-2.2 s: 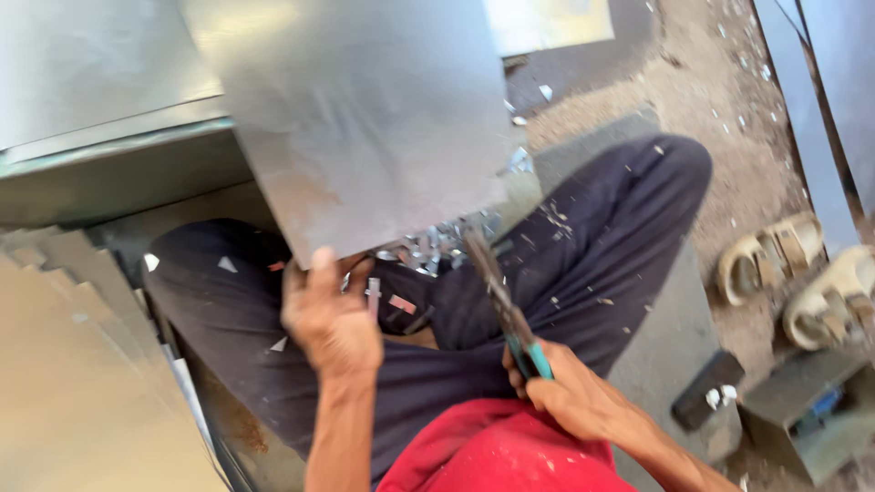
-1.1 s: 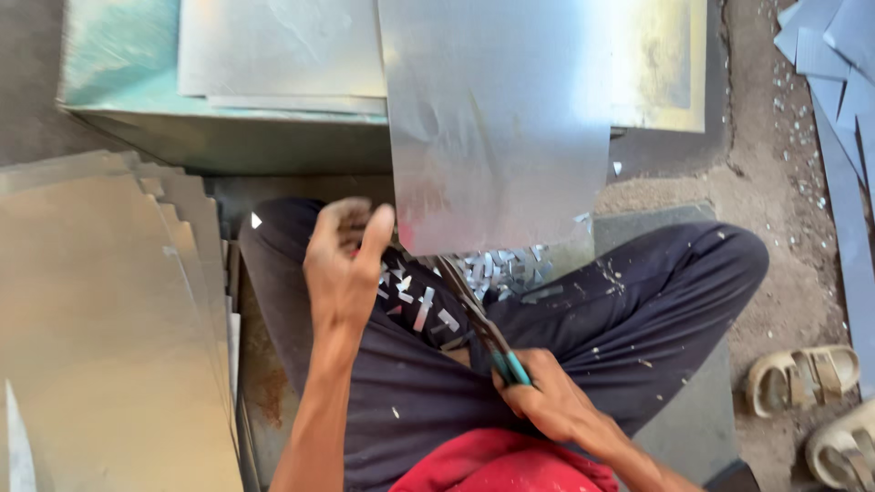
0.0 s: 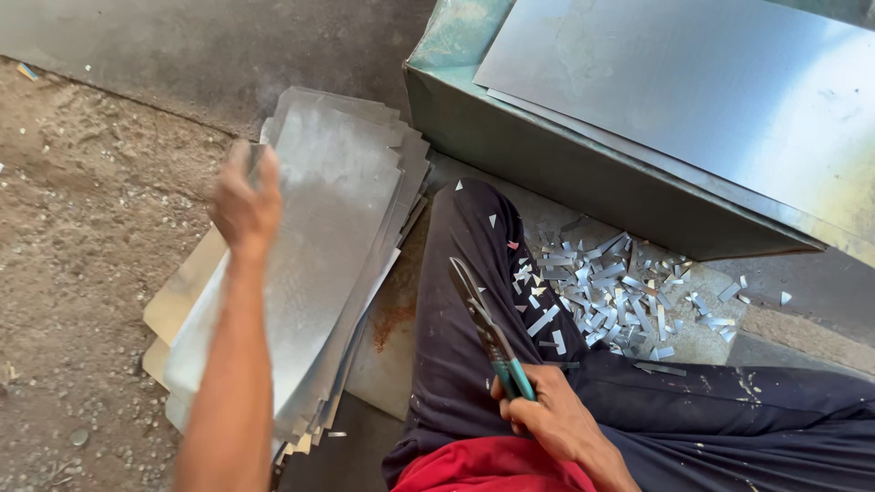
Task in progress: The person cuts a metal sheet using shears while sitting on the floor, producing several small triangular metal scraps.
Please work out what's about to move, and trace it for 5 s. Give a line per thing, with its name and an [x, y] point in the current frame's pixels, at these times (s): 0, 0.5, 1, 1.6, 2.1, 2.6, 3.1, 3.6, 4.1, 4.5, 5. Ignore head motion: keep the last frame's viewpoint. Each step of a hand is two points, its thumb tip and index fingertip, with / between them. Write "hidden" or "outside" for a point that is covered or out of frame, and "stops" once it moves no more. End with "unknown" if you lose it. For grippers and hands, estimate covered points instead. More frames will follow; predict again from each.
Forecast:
teal-handled metal shears: [492, 335] [527, 332] [574, 385] [544, 342] [545, 348] [593, 384] [610, 386] [586, 384] [651, 411] [649, 408] [643, 397]
metal sheet with a patchy stain: [697, 96] [697, 96] [684, 166] [674, 184] [664, 196] [544, 158] [556, 173] [527, 149] [554, 153] [631, 179] [618, 186]
left hand: [268, 147]/[244, 149] [438, 93]/[436, 69] [514, 227]/[520, 221] [524, 252]/[526, 220] [524, 201]/[501, 242] [581, 274]/[584, 281] [618, 290]/[616, 295] [595, 273]/[582, 268] [561, 272]/[564, 274] [686, 322]/[687, 317] [685, 327]/[688, 320]
right hand: [513, 407]/[499, 400] [528, 402]/[511, 392] [562, 452]/[551, 435] [529, 403]/[523, 380] [536, 404]/[534, 395] [563, 456]/[551, 413] [570, 444]/[571, 402] [594, 445]/[599, 432] [600, 468]/[592, 450] [597, 450]/[591, 417] [593, 445]/[586, 428]

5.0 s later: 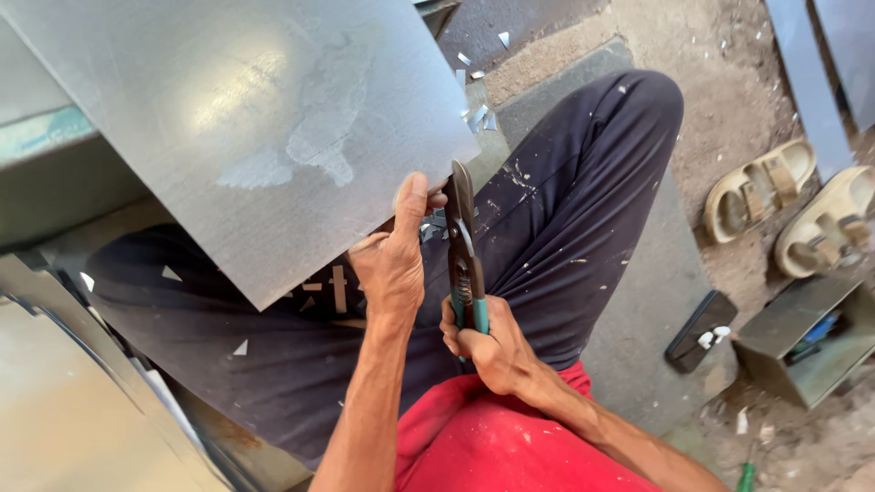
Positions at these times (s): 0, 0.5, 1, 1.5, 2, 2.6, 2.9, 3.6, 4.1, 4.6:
teal-handled metal shears: [465, 257] [393, 285] [335, 277] [440, 245] [389, 310] [389, 304] [428, 293] [386, 281] [365, 297] [299, 274]
metal sheet with a patchy stain: [239, 109] [209, 107] [249, 84] [286, 76] [356, 48] [341, 34] outside [71, 455] stops
smooth metal sheet: [25, 75] [25, 75] [25, 75] [25, 75] [25, 75] [25, 75] [25, 75] [25, 75] [13, 152] [51, 163]
left hand: [422, 186]/[421, 174] [204, 299]/[156, 268] [211, 310]/[154, 281] [296, 279]/[279, 243] [224, 292]/[214, 275] [177, 231]/[191, 251] [181, 134]/[256, 185] outside [129, 318]/[118, 303] [148, 327]/[129, 323]
right hand: [466, 339]/[452, 329] [455, 340]/[418, 315] [400, 318]/[379, 301] [504, 301]/[487, 288] [450, 379]/[420, 357] [442, 357]/[443, 349] [460, 352]/[456, 347] [441, 337]/[437, 339] [421, 333]/[404, 319] [367, 303]/[362, 292]

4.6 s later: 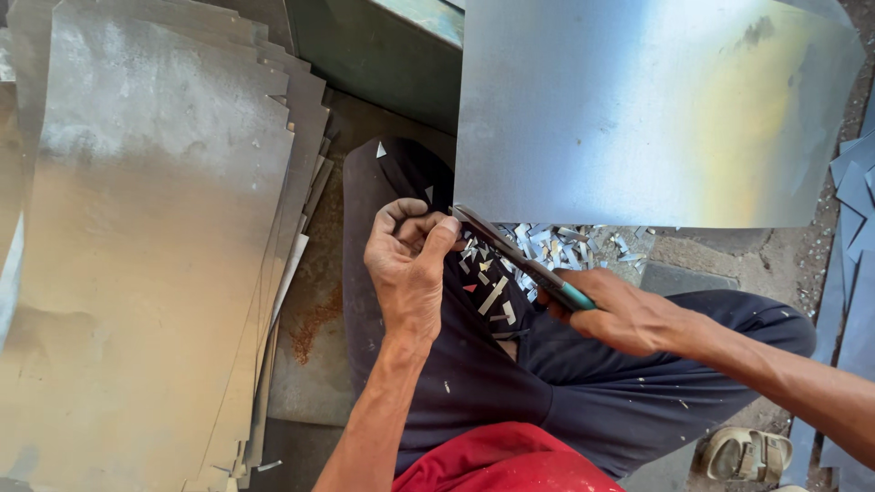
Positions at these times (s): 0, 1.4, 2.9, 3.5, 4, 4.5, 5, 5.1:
teal-handled metal shears: [524, 261] [555, 335] [634, 360] [605, 381] [563, 328] [557, 322] [556, 315] [568, 339]
smooth metal sheet: [649, 109] [558, 136] [476, 126] [504, 127] [536, 153] [540, 158] [533, 143] [527, 136]
left hand: [452, 219]/[427, 203] [534, 250]/[536, 238] [667, 273]/[659, 270] [576, 213]/[563, 220] [540, 269]/[494, 183] [541, 269]/[497, 185] [518, 270]/[513, 211] [511, 237]/[510, 210]
right hand: [581, 324]/[557, 310] [560, 418]/[531, 391] [625, 429]/[604, 406] [623, 456]/[593, 416] [599, 407]/[561, 369] [585, 383]/[573, 373] [585, 384]/[580, 376] [593, 405]/[590, 399]

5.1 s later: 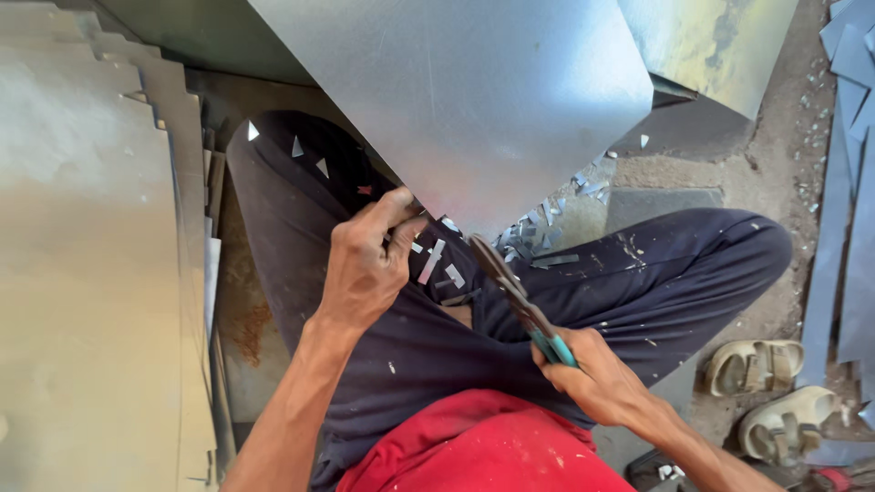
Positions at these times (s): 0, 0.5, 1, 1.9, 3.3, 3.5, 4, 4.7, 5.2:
teal-handled metal shears: [522, 305] [612, 324] [590, 294] [579, 292] [582, 344] [577, 351] [520, 306] [535, 271] [522, 266]
smooth metal sheet: [465, 82] [504, 29] [552, 80] [543, 47] [464, 29] [436, 62] [441, 84] [176, 115] outside
left hand: [428, 215]/[421, 185] [602, 195]/[591, 184] [631, 218]/[612, 217] [620, 222]/[605, 214] [563, 219]/[552, 228] [465, 218]/[467, 226] [463, 263]/[442, 222] outside/[38, 177] [217, 333]/[178, 315]
right hand: [552, 370]/[552, 363] [581, 389]/[562, 350] [572, 360]/[549, 322] [567, 373]/[539, 331] [608, 425]/[574, 386] [615, 428]/[579, 384] [563, 375]/[534, 351] [553, 337]/[544, 332] [541, 328]/[535, 319]

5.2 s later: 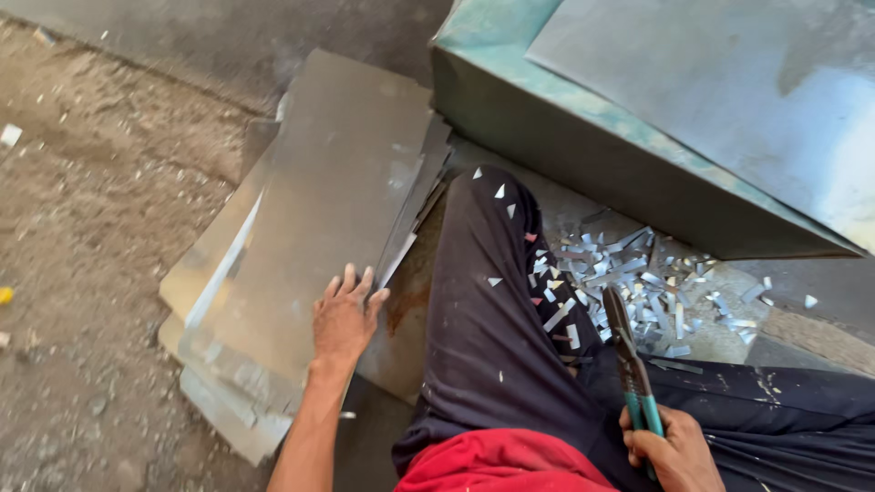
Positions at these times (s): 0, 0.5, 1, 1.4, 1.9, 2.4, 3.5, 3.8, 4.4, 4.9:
teal-handled metal shears: [630, 366] [645, 376] [699, 390] [691, 421] [604, 312] [641, 330] [652, 379] [655, 376] [728, 443] [726, 424]
mottled metal sheet: [731, 96] [731, 96] outside [670, 121] [615, 127] [614, 107] [764, 203] [816, 200] [806, 212] [794, 221]
left hand: [383, 290]/[368, 266] [588, 30]/outside [617, 44]/[593, 46] [529, 231]/[526, 227] [512, 255]/[507, 246] [516, 224]/[491, 199] [658, 280]/[658, 264] [658, 199]/[627, 240] [773, 341]/[765, 335] [775, 342]/[764, 334]
right hand: [631, 433]/[627, 424] [639, 449]/[628, 436] [663, 444]/[647, 424] [655, 470]/[639, 451] [652, 369]/[630, 354] [695, 373]/[687, 374] [642, 448]/[631, 429] [653, 446]/[645, 440] outside/[672, 463] [702, 482]/[684, 468]

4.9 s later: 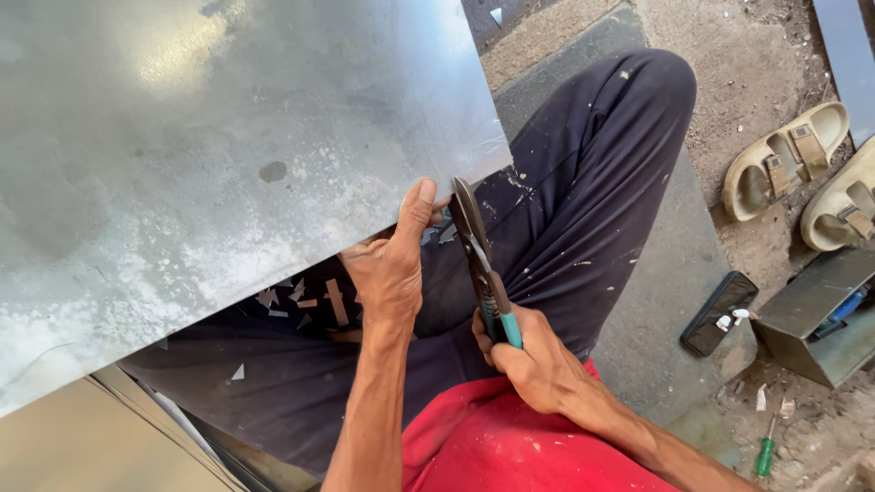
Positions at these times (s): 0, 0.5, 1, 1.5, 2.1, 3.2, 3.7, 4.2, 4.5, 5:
teal-handled metal shears: [484, 271] [457, 350] [383, 329] [392, 325] [400, 316] [455, 273] [454, 269] [442, 294] [434, 287] [484, 312]
mottled metal sheet: [226, 157] [176, 190] [184, 203] [187, 195] [176, 179] [223, 137] [222, 140] [175, 131] [172, 135] [161, 115]
left hand: [427, 191]/[420, 185] [240, 294]/[236, 287] [265, 336]/[208, 282] [284, 330]/[240, 280] [285, 338]/[257, 292] [421, 197]/[414, 196] [422, 195]/[413, 193] [401, 227]/[384, 213] [395, 228]/[369, 208] [387, 219]/[371, 221]
right hand: [501, 352]/[490, 344] [510, 414]/[479, 383] [432, 399]/[400, 359] [430, 367]/[429, 353] [456, 359]/[455, 350] [453, 357]/[427, 326] [449, 356]/[428, 338] [459, 377]/[427, 338] [453, 373]/[433, 350] [513, 395]/[495, 387]

